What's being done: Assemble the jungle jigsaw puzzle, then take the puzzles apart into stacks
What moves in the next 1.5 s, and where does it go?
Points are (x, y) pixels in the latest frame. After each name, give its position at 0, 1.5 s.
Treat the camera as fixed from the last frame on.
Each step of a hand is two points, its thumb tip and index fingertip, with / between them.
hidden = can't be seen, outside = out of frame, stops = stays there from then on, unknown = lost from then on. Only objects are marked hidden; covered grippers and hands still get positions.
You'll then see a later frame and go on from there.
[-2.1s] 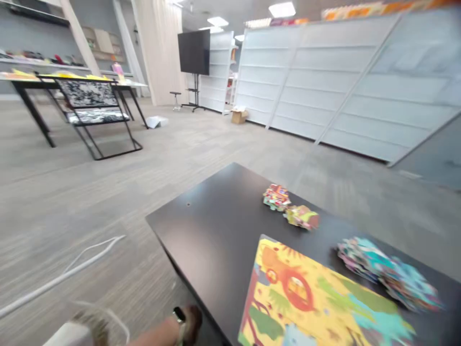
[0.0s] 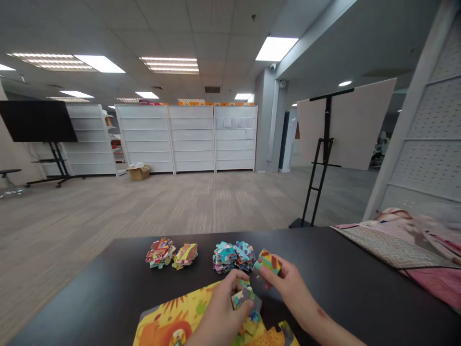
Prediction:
bunch of multicolored jungle puzzle pieces: (268, 264) (266, 294)
left hand: (257, 304)/(248, 282) (239, 307)/(247, 287)
right hand: (259, 267)/(260, 270) (273, 292)/(273, 299)

